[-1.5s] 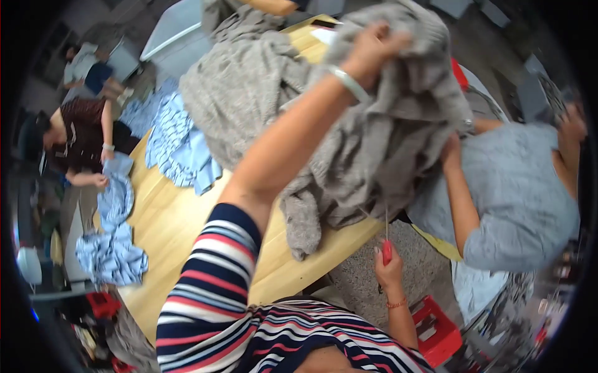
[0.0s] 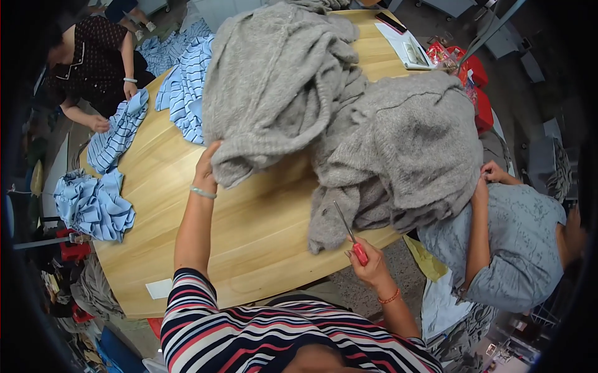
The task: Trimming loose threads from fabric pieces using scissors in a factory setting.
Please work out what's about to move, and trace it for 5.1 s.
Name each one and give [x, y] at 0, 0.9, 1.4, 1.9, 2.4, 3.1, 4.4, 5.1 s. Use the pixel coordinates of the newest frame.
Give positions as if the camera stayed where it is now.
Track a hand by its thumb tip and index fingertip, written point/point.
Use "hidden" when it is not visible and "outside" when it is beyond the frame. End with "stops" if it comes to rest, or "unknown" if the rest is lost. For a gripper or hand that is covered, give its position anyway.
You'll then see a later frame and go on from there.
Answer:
red-handled scissors: [354, 243] [252, 237] [251, 240] [314, 240] [258, 260] [209, 146] [215, 224] [267, 255]
stack of gray knit cardigans: [278, 89] [226, 209] [198, 244] [225, 238] [220, 246] [226, 241] stops
gray knit cardigan: [278, 84] [227, 203] [199, 241] [234, 233] [217, 250] [219, 242] [228, 241] [220, 257]
left hand: [219, 141]/[229, 136] [179, 294]/[179, 273] [157, 227]/[141, 202] [238, 218]/[229, 190] [161, 236]/[147, 223] [153, 249]/[149, 242] [186, 236]/[190, 247] [183, 288]/[185, 281]
right hand: [350, 254]/[353, 238] [255, 253]/[250, 237] [251, 255]/[254, 240] [301, 256]/[316, 260] [269, 286]/[269, 274] [231, 170]/[232, 158] [241, 249]/[237, 232] [303, 273]/[295, 264]

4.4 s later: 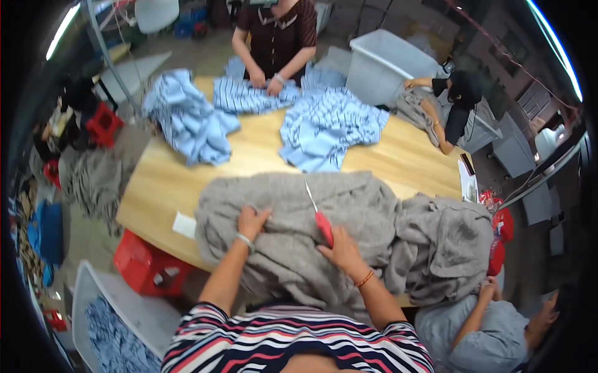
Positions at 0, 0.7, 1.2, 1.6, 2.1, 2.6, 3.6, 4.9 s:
red-handled scissors: [319, 215] [346, 257] [341, 268] [327, 280] [307, 276] [289, 273] [302, 281] [347, 211]
gray knit cardigan: [299, 238] [300, 240] [296, 247] [294, 246] [292, 244] [289, 242] [288, 250] [294, 248]
left hand: [270, 210]/[260, 220] [241, 242]/[247, 238] [270, 246]/[269, 245] [270, 248]/[271, 247] [250, 242]/[247, 241] [223, 230]/[223, 228] [254, 281]/[251, 263] [226, 211]/[227, 210]
right hand: [323, 245]/[331, 231] [363, 283]/[363, 272] [353, 287]/[351, 270] [346, 300]/[344, 287] [329, 294]/[324, 280] [312, 291]/[306, 276] [309, 301]/[316, 287] [350, 233]/[359, 229]

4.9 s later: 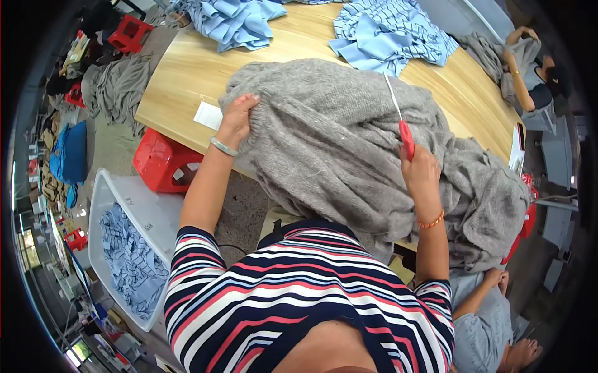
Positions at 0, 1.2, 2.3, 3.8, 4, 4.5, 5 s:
red-handled scissors: [402, 123] [324, 171] [342, 198] [343, 200] [339, 199] hidden hidden
gray knit cardigan: [332, 149] [348, 150] [353, 156] [338, 147] [334, 147] [357, 150] [515, 231]
left hand: [258, 96]/[259, 95] [304, 114]/[299, 111] [321, 144]/[320, 131] [273, 156]/[278, 149] [249, 123]/[252, 117] [269, 178]/[294, 171] [500, 248]/[513, 253]
right hand: [400, 149]/[410, 149] [329, 198]/[334, 189] [344, 222]/[348, 210] [347, 225]/[348, 207] [343, 223]/[344, 204] [318, 212]/[322, 191] [523, 243]/[533, 238]

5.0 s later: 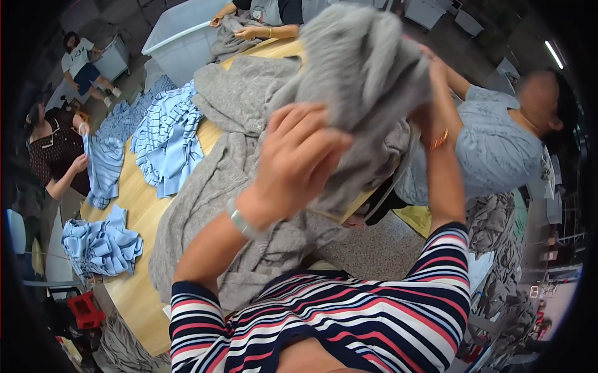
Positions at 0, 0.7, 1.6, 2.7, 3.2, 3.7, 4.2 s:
red-handled scissors: hidden [302, 149] [217, 273] [216, 300] [222, 275] [239, 271] [248, 271]
gray knit cardigan: [364, 89] [334, 125] stops
gray knit cardigan: [229, 214] [229, 214] [229, 214] [223, 227] [218, 233] [200, 238] [223, 221]
left hand: [325, 157]/[331, 142] [215, 272]/[202, 263] [209, 265]/[195, 255] [194, 301]/[189, 298] [172, 291]/[167, 286] [111, 258]/[107, 253] [192, 274]/[196, 270]
right hand: [384, 77]/[384, 60] [315, 162]/[305, 152] [232, 272]/[218, 263] [228, 296]/[217, 291] [237, 277]/[225, 271] [253, 273]/[243, 266] [263, 272]/[255, 268]

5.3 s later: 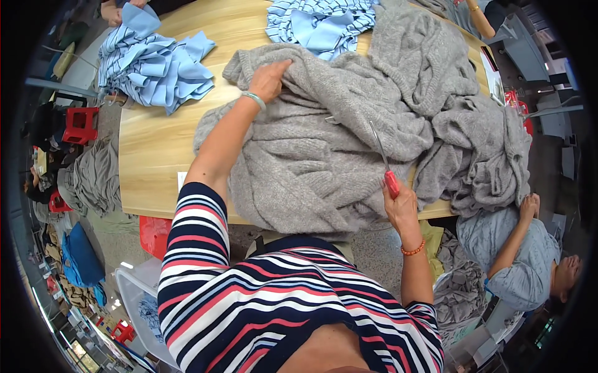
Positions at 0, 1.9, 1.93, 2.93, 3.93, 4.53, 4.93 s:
red-handled scissors: [389, 173] [387, 65] [384, 72] [336, 190] [325, 183] [325, 195] [328, 194]
gray knit cardigan: [346, 103] [307, 146] [310, 146] [342, 137] [348, 136] [350, 144] [346, 142]
left hand: [278, 77]/[290, 62] [245, 186]/[251, 176] [246, 186]/[252, 178] [293, 150]/[290, 145] [293, 145]/[292, 142] [288, 145]/[286, 144] [287, 144]/[287, 143]
right hand: [385, 185]/[389, 181] [390, 103]/[402, 80] [391, 104]/[401, 84] [354, 213]/[356, 207] [342, 208]/[342, 198] [341, 219]/[343, 211] [342, 218]/[344, 209]

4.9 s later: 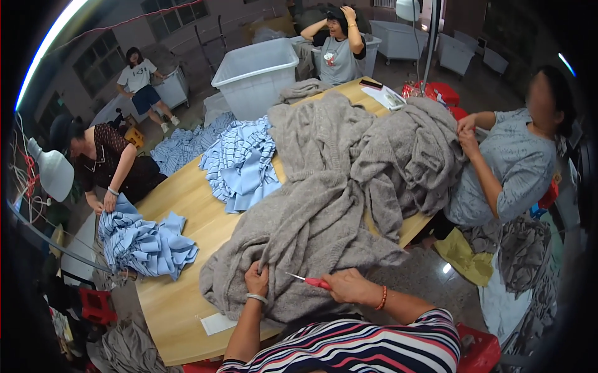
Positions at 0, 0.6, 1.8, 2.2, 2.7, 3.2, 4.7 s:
red-handled scissors: [307, 281] [310, 282] [315, 287] [310, 287] [304, 288] [302, 292] [295, 306]
gray knit cardigan: [304, 241] [296, 241] [289, 259] [291, 254] [292, 252] [294, 253] [287, 258]
left hand: [266, 267]/[266, 267] [274, 268]/[273, 262] [263, 293]/[262, 287] [269, 284]/[268, 282] [264, 285]/[266, 285] [264, 286]/[264, 289] [250, 300]/[253, 295]
right hand: [329, 289]/[327, 283] [328, 290]/[326, 283] [333, 291]/[323, 284] [330, 291]/[322, 284] [327, 294]/[320, 287] [326, 297]/[319, 290] [318, 306]/[308, 300]

